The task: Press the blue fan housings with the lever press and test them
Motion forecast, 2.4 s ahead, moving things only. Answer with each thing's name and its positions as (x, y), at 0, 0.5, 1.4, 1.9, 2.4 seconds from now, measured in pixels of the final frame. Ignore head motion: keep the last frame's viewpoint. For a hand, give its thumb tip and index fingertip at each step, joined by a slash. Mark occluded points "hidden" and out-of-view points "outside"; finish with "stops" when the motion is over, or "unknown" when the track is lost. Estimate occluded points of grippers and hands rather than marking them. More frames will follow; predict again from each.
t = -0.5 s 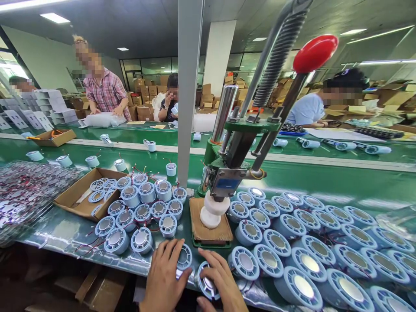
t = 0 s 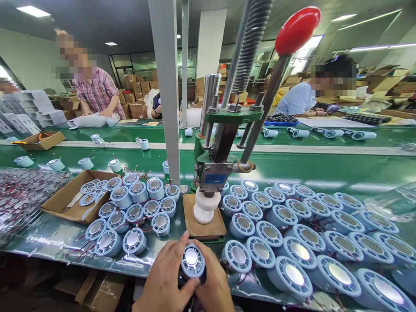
press lever with red knob: (298, 30) (298, 30) (273, 45) (301, 40) (340, 34)
blue fan housing: (193, 265) (191, 262) (201, 210) (202, 215) (199, 222)
blue slotted ring cover: (192, 259) (191, 257) (201, 204) (202, 209) (201, 216)
left hand: (187, 273)/(185, 236) (186, 272)/(186, 235) (209, 214)/(205, 195) (212, 221)/(202, 191) (205, 232)/(198, 200)
right hand: (199, 269)/(194, 245) (190, 261)/(203, 235) outside/(259, 47) unknown

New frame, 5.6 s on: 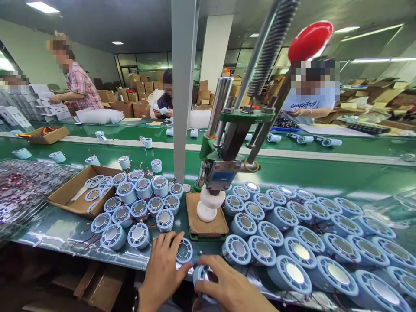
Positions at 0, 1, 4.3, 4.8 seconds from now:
blue slotted ring cover: (183, 250) (190, 254) hidden hidden
left hand: (181, 262)/(182, 234) (187, 269)/(186, 231) unknown

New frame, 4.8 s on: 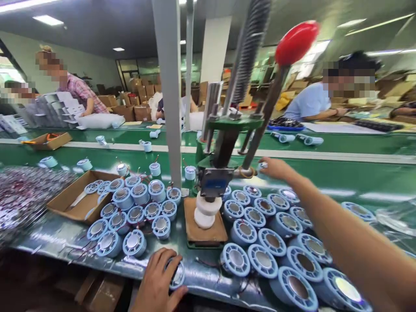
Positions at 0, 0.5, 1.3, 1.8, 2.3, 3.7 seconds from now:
press lever with red knob: (296, 42) (296, 42) (296, 42) (296, 42) (296, 42) (287, 44)
blue fan housing: (263, 167) (241, 196) (186, 271) (185, 271) (189, 232) (203, 216)
blue slotted ring cover: (175, 273) (174, 261) (185, 265) (185, 265) (191, 226) (204, 210)
left hand: (182, 285)/(181, 257) (173, 271)/(175, 245) (179, 280)/(187, 243) (182, 282)/(186, 246) (193, 243)/(192, 220) (210, 225)/(207, 200)

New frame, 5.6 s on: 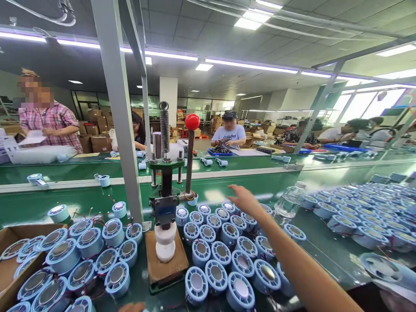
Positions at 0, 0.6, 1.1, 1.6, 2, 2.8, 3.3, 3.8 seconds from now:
press lever with red knob: (192, 122) (192, 122) (192, 122) (192, 122) (192, 122) (194, 120) (203, 126) (215, 133)
blue fan housing: hidden (207, 197) outside outside outside (160, 245) (165, 247) (166, 250)
blue slotted ring cover: hidden outside outside outside outside (160, 238) (165, 241) (166, 244)
right hand: (229, 197)/(229, 189) (206, 199)/(204, 192) outside outside/(152, 293) outside/(153, 288) (189, 112)/(179, 118) unknown

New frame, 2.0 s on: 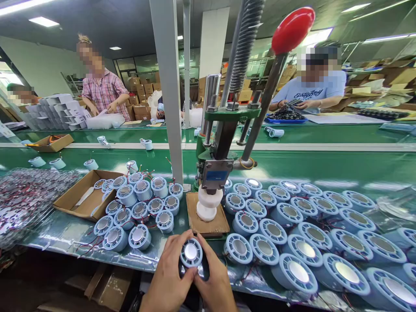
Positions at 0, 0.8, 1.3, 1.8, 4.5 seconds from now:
press lever with red knob: (292, 30) (276, 36) (302, 37) (346, 37) (294, 29)
blue fan housing: (191, 257) (202, 205) (206, 207) (206, 210) hidden
blue slotted ring cover: (190, 251) (202, 199) (206, 203) (207, 205) hidden
left hand: (188, 267)/(193, 234) (208, 209)/(206, 192) (215, 216)/(206, 188) (212, 215)/(205, 189) (177, 266)/(182, 240)
right hand: (197, 264)/(195, 236) (279, 6)/(250, 34) unknown

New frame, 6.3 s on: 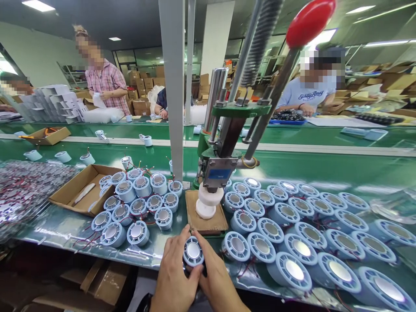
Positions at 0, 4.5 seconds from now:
right hand: (198, 265)/(191, 231) (257, 165)/(262, 163)

